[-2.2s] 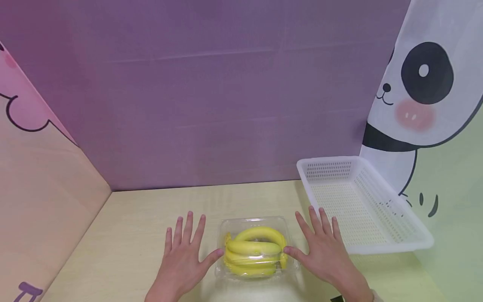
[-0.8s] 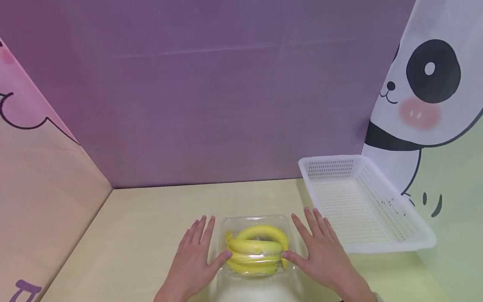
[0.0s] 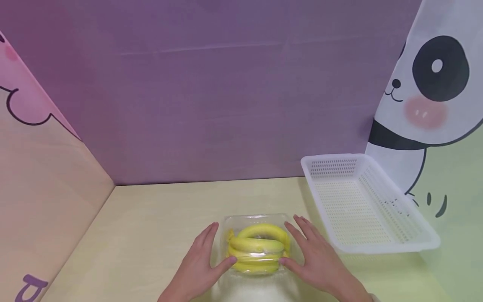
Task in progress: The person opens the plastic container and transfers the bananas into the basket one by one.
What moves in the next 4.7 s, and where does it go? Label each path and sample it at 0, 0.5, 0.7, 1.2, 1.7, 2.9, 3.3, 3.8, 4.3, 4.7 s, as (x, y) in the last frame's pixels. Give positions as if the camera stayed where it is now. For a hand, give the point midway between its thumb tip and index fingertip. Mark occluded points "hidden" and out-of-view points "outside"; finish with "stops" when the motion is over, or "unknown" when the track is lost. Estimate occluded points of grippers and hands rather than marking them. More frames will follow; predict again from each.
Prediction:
left hand: (220, 237) (222, 240) (223, 241) (222, 244) (222, 246) stops
right hand: (275, 238) (272, 242) (270, 243) (268, 248) (266, 251) (267, 250) stops

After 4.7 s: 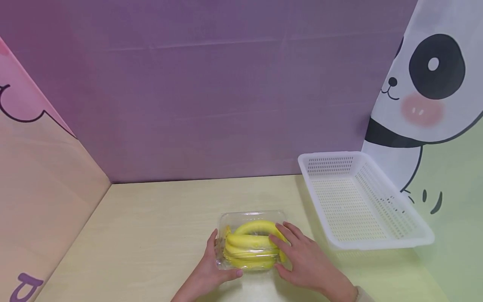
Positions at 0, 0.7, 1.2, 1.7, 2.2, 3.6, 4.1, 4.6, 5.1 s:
right hand: (267, 247) (267, 247) (268, 246) (268, 245) (267, 245) (269, 232) (269, 229) (274, 222) (276, 217)

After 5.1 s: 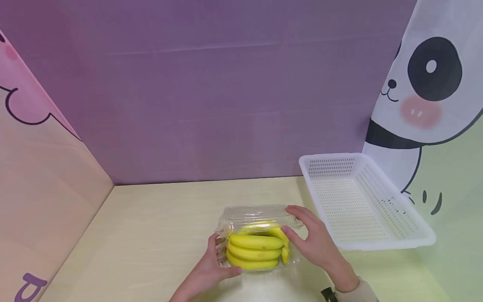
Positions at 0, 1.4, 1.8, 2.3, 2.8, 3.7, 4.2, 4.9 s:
clear plastic clamshell container: (257, 239) (258, 237) (258, 236) (258, 235) (257, 233) (257, 230) stops
right hand: (277, 218) (284, 205) (285, 203) (286, 201) (285, 200) (281, 205) (280, 207) (280, 210)

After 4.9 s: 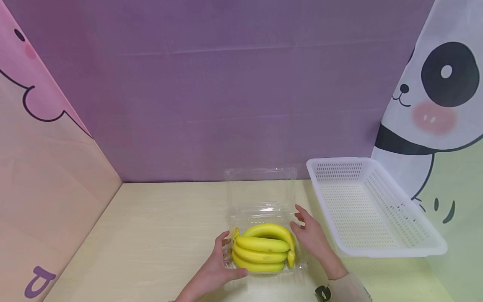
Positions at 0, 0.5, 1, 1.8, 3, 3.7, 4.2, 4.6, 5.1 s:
right hand: (286, 212) (285, 213) (285, 212) (282, 215) (277, 218) (270, 224) (263, 234) (256, 244) (252, 247)

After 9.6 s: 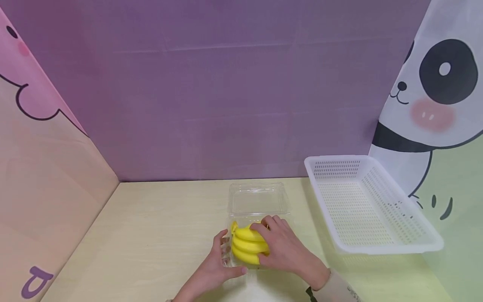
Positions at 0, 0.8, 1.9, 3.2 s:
bunch of three yellow bananas: (259, 246) (260, 243) (268, 232) (286, 217)
right hand: (249, 239) (252, 236) (262, 225) (281, 212)

